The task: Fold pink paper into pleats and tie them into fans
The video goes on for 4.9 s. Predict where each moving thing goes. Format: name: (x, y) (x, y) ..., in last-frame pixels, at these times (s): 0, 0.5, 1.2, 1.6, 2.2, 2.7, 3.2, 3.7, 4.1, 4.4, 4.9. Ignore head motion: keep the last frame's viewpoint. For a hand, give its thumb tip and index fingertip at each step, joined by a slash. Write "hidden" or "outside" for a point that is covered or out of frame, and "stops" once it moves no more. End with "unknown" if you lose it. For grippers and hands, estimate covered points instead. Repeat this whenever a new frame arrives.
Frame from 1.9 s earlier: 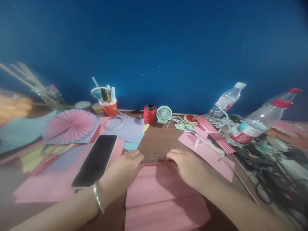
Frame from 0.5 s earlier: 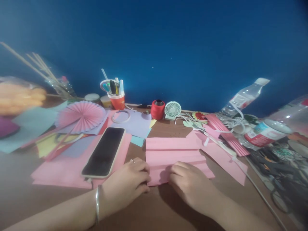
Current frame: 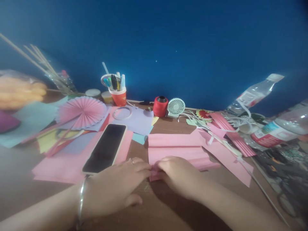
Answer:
left hand: (141, 198)/(152, 177) (138, 193)/(144, 193) (143, 187)/(152, 183) (139, 176)/(152, 172) (138, 183)/(151, 181) (141, 182)/(154, 177) (142, 178)/(153, 174) (141, 180)/(155, 174) (140, 180)/(156, 174) (138, 179)/(155, 176) (138, 182)/(154, 175)
right hand: (163, 172)/(161, 178) (156, 174)/(162, 180) (161, 179)/(165, 182) (157, 176)/(157, 182) (156, 176)/(155, 181) (157, 175)/(155, 181) (158, 175)/(160, 178) (169, 169)/(168, 176) (175, 169)/(177, 175) (186, 172)/(186, 176) (183, 166)/(186, 171)

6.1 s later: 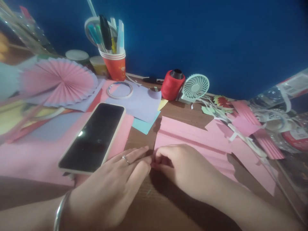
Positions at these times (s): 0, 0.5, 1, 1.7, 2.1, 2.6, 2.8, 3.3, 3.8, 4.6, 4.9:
creased pink paper sheet: (192, 150) (192, 148) (193, 148) (191, 145) stops
left hand: (135, 178)/(154, 164) (133, 178)/(152, 162) (135, 180)/(153, 164) (138, 189)/(152, 174) (139, 191)/(151, 175) (137, 190)/(152, 175) (140, 189)/(152, 175) (137, 191)/(153, 173) (137, 188)/(151, 174) (139, 187)/(152, 173) (141, 191)/(152, 175)

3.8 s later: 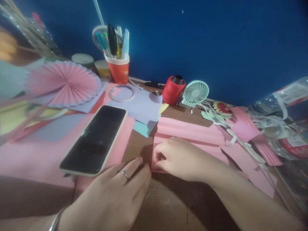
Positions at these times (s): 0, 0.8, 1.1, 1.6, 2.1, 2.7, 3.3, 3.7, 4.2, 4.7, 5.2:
creased pink paper sheet: (192, 148) (191, 149) (191, 149) (190, 148) (190, 148) (190, 149) (191, 149) (191, 149) (190, 149) (181, 148) (181, 150)
left hand: (137, 191)/(151, 177) (139, 190)/(153, 176) (141, 194)/(153, 178) (137, 190)/(153, 177) (136, 189)/(153, 179) (133, 186)/(154, 175) (134, 188)/(154, 180) (130, 186)/(153, 175) (129, 192)/(153, 176) (125, 192)/(144, 173) (122, 190)/(147, 170)

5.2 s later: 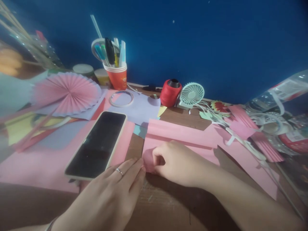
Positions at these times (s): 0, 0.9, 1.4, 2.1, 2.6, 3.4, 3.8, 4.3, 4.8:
creased pink paper sheet: (180, 151) (178, 141) (177, 141) (177, 140) (177, 146) (176, 146) (174, 147) stops
left hand: (125, 192)/(149, 172) (129, 191)/(151, 173) (132, 192)/(152, 173) (131, 192)/(153, 173) (126, 187)/(144, 175) (126, 196)/(151, 175) (127, 193)/(144, 175) (129, 196)/(148, 176) (130, 207)/(147, 188)
right hand: (164, 168)/(157, 176) (164, 166)/(165, 171) (161, 166)/(164, 172) (161, 166)/(164, 171) (165, 168)/(166, 172) (163, 171)/(167, 173) (170, 172)/(173, 175) (175, 169)/(176, 175) (174, 169)/(176, 175)

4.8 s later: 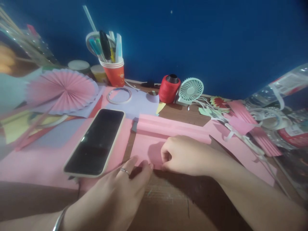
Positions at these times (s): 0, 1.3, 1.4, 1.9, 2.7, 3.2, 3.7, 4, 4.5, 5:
left hand: (129, 202)/(146, 184) (150, 197)/(165, 173) (150, 195)/(164, 171) (157, 197)/(168, 171) (151, 173)/(162, 170) (154, 185)/(178, 169) (169, 170)/(180, 171) (172, 171)/(179, 175) (166, 178)/(176, 175) (161, 182)/(180, 170)
right hand: (173, 165)/(174, 171) (202, 177)/(197, 176) (201, 177)/(196, 175) (198, 175)/(199, 174) (202, 171)/(207, 172) (203, 174)/(205, 172) (202, 176)/(207, 172) (201, 177)/(207, 172) (205, 171)/(206, 172) (205, 179)/(204, 173)

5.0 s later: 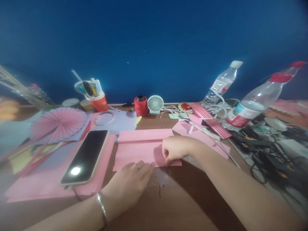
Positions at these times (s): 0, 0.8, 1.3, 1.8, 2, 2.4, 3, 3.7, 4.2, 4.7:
creased pink paper sheet: (146, 148) (146, 147) (147, 147) (146, 147) (146, 148) (146, 148) (147, 148) (159, 148) (157, 149) (158, 147)
left hand: (138, 178)/(154, 166) (145, 182)/(160, 167) (149, 183)/(160, 170) (152, 172)/(161, 168) (155, 169)/(161, 168) (157, 168)/(163, 168) (126, 180)/(140, 174) (139, 169)/(142, 171) (133, 173)/(136, 174) (133, 168)/(136, 174)
right hand: (169, 167)/(171, 164) (177, 164)/(178, 163) (179, 163)/(181, 161) (180, 168)/(182, 160) (182, 169)/(181, 160) (180, 169)/(182, 161) (180, 169)/(183, 155) (158, 165)/(156, 167) (160, 167)/(160, 170) (150, 168)/(148, 168)

